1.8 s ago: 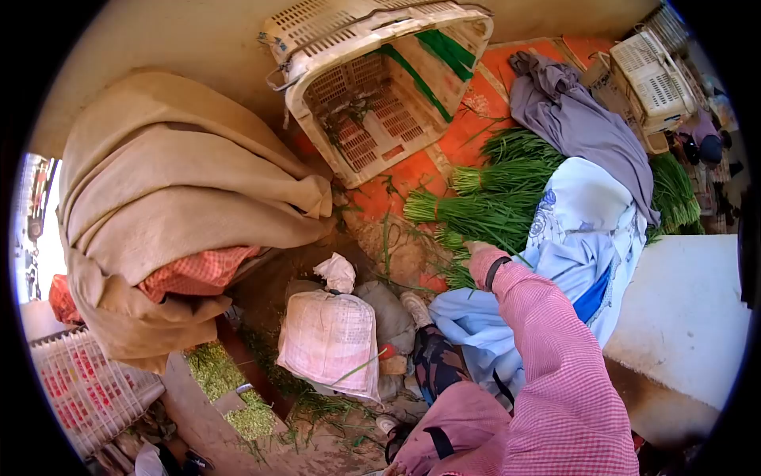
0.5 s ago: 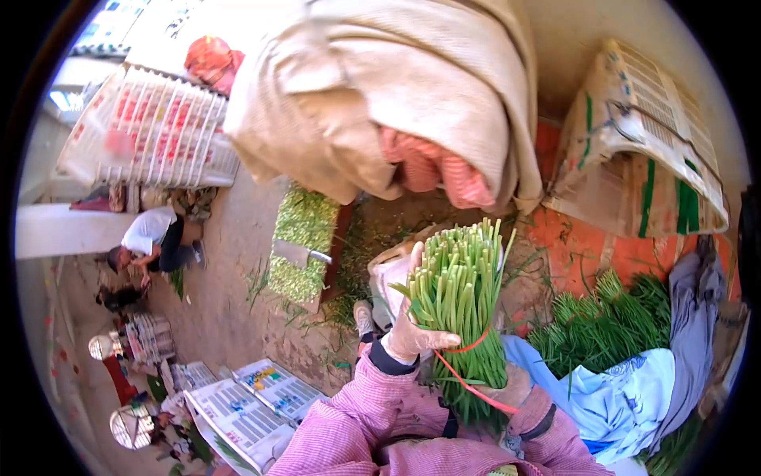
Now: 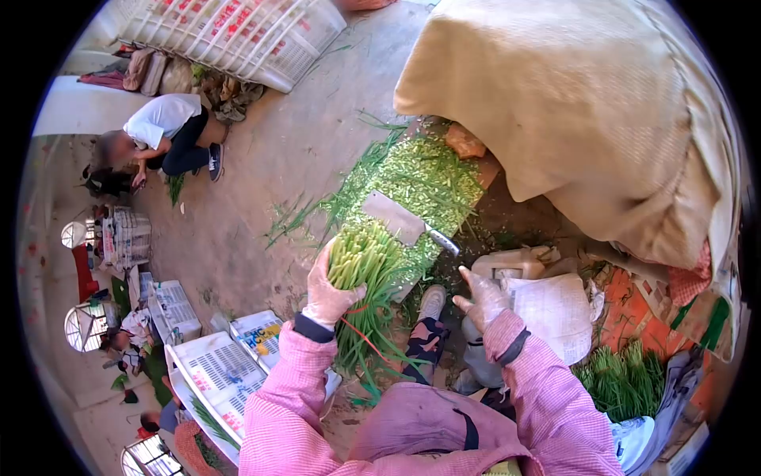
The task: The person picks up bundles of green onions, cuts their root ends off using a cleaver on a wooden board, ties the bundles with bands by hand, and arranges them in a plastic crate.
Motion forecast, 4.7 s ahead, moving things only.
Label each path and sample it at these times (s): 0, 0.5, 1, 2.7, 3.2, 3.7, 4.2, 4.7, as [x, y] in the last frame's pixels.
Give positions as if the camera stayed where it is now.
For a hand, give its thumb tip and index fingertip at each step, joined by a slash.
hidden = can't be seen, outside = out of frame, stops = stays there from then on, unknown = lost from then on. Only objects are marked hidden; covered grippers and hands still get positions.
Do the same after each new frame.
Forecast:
bundle of green onions with red band: [363, 292] [356, 267] [354, 271] outside [235, 455] [215, 456] [214, 448] [202, 460]
metal cleaver: [402, 221] [387, 213] [392, 232] [389, 225] stops
left hand: [367, 283]/[345, 240] [385, 261]/[367, 228] [388, 256]/[371, 229] [195, 469]/[200, 445] [256, 471]/[248, 454] outside/[223, 464] [226, 467]/[225, 451] [221, 475]/[212, 456]
right hand: [454, 302]/[463, 268] [424, 237]/[420, 219] [417, 260]/[420, 260] outside [319, 473]/[325, 433] [234, 459]/[247, 433] outside/[223, 465] [225, 472]/[221, 468]

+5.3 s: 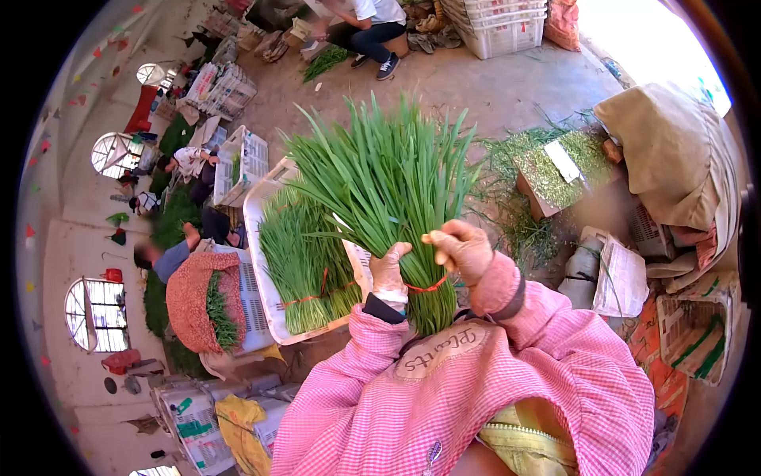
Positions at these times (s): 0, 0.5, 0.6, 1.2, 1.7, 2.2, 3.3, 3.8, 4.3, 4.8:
bundle of green onions with red band: [402, 212] [398, 204] [419, 214] [393, 237] [317, 274] [318, 276] [339, 273] [343, 273] [338, 270] [343, 278]
left hand: [408, 245]/[392, 226] [382, 229]/[375, 224] [381, 269]/[386, 260] [396, 237]/[382, 220] [302, 273]/[317, 258] [304, 271]/[324, 262] [317, 264]/[338, 259] [323, 270]/[345, 263] [314, 254]/[334, 247] [280, 308]/[294, 266]
right hand: [430, 236]/[430, 242] [433, 256]/[424, 243] [443, 253]/[424, 248] [403, 184]/[404, 184] [335, 297]/[337, 267] [335, 315]/[336, 315] [347, 327]/[351, 329] [352, 309]/[361, 301] [435, 306]/[466, 276] [327, 294]/[339, 257]

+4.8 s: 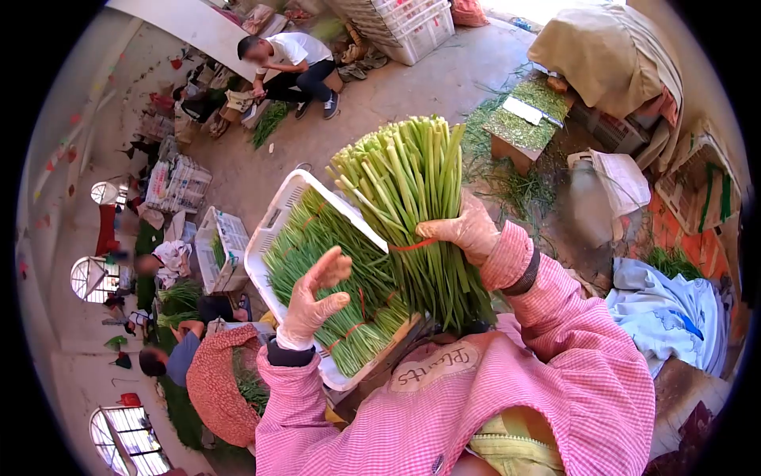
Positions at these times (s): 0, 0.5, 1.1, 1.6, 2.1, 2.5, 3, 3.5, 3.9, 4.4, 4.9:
bundle of green onions with red band: [422, 220] [450, 270] [394, 282] [316, 283] [273, 221] [348, 283] [349, 288] [366, 297] [354, 291] stops
left hand: [355, 298]/[347, 254] [440, 286]/[458, 264] [405, 255]/[422, 257] [231, 262]/[234, 253] [362, 330]/[366, 321] [359, 333]/[362, 327] [357, 294]/[361, 286] [306, 268]/[311, 262] [358, 311]/[358, 299] stops
right hand: [417, 237]/[409, 198] [437, 154]/[430, 159] [423, 267]/[361, 256] [338, 293]/[313, 233] [257, 239]/[272, 200] [356, 310]/[363, 275] [366, 331]/[376, 296] [373, 331]/[386, 296] [362, 288]/[360, 282] [362, 290]/[366, 291] [365, 298]/[366, 293]

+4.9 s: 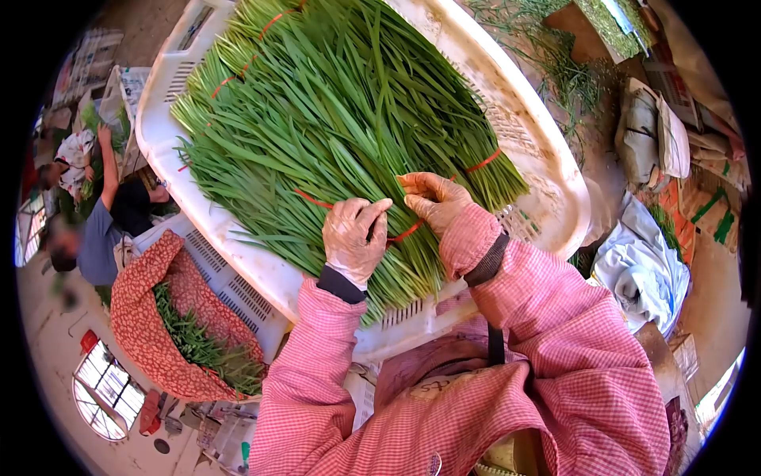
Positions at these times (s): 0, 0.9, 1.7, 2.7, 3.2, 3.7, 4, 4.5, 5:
right hand: [406, 193]/[402, 179] [409, 190]/[413, 195] [428, 182]/[424, 162] [544, 185]/[548, 165] [415, 198]/[415, 189] [426, 210]/[430, 203] [487, 228]/[488, 216] [411, 189]/[420, 171] [566, 171]/[548, 139]

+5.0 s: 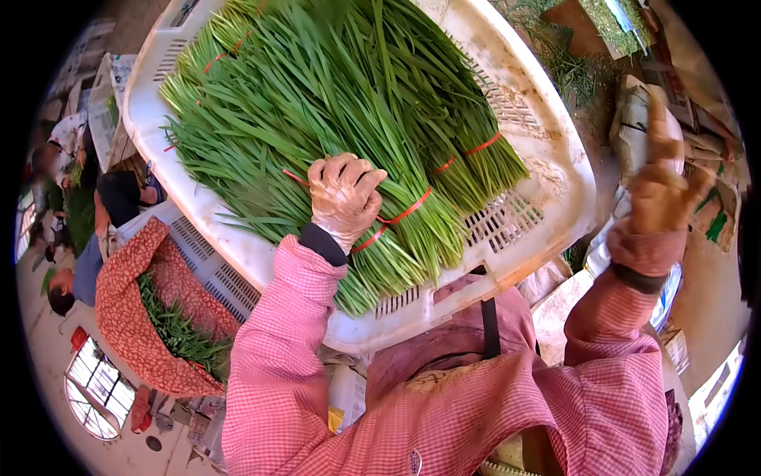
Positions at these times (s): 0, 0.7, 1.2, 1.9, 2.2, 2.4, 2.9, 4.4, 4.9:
left hand: [363, 189]/[381, 175] [377, 190]/[408, 164] [367, 194]/[389, 182] [377, 186]/[392, 163] [389, 196]/[395, 178] [388, 198]/[394, 182] [386, 197]/[392, 184] [384, 178]/[388, 170] [391, 156]/[406, 134]
right hand: [581, 146]/[560, 115] [679, 139]/[683, 118] [429, 179]/[425, 164] [411, 207]/[428, 162] [408, 180]/[418, 155] [412, 178]/[418, 154] [416, 184]/[402, 171] [458, 177]/[451, 169] [410, 238]/[452, 163]

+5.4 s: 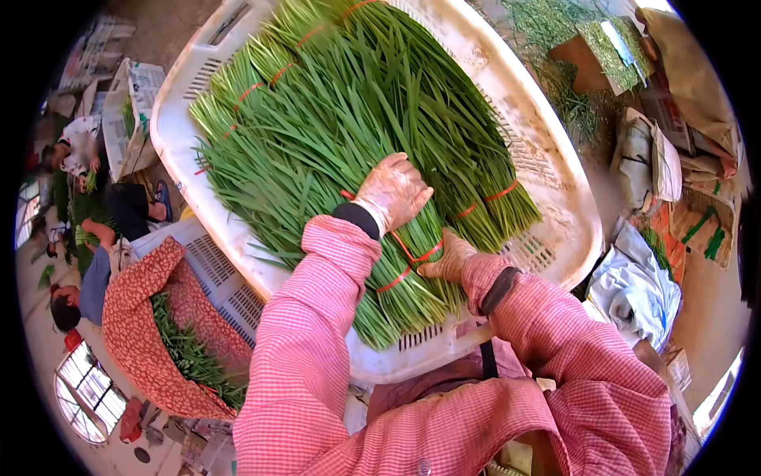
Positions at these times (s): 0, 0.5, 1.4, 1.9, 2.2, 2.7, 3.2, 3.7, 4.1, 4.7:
bundle of green onions with red band: hidden hidden hidden hidden hidden [645, 256] [645, 256] [655, 251] [720, 229] hidden
left hand: [425, 193]/[415, 189] [342, 208]/[282, 183] [424, 97]/[389, 83] [622, 89]/[608, 75] [647, 112]/[636, 104] [663, 183]/[651, 166] [678, 212]/[669, 200] [685, 209]/[677, 198] [726, 223]/[722, 192] unknown
right hand: [418, 273]/[434, 232] [543, 284]/[561, 243] [625, 332]/[624, 323] [650, 308]/[643, 307] [664, 292]/[656, 292] [663, 268]/[657, 271] [657, 236]/[656, 236] [655, 244]/[659, 241] [718, 236]/[720, 229] unknown

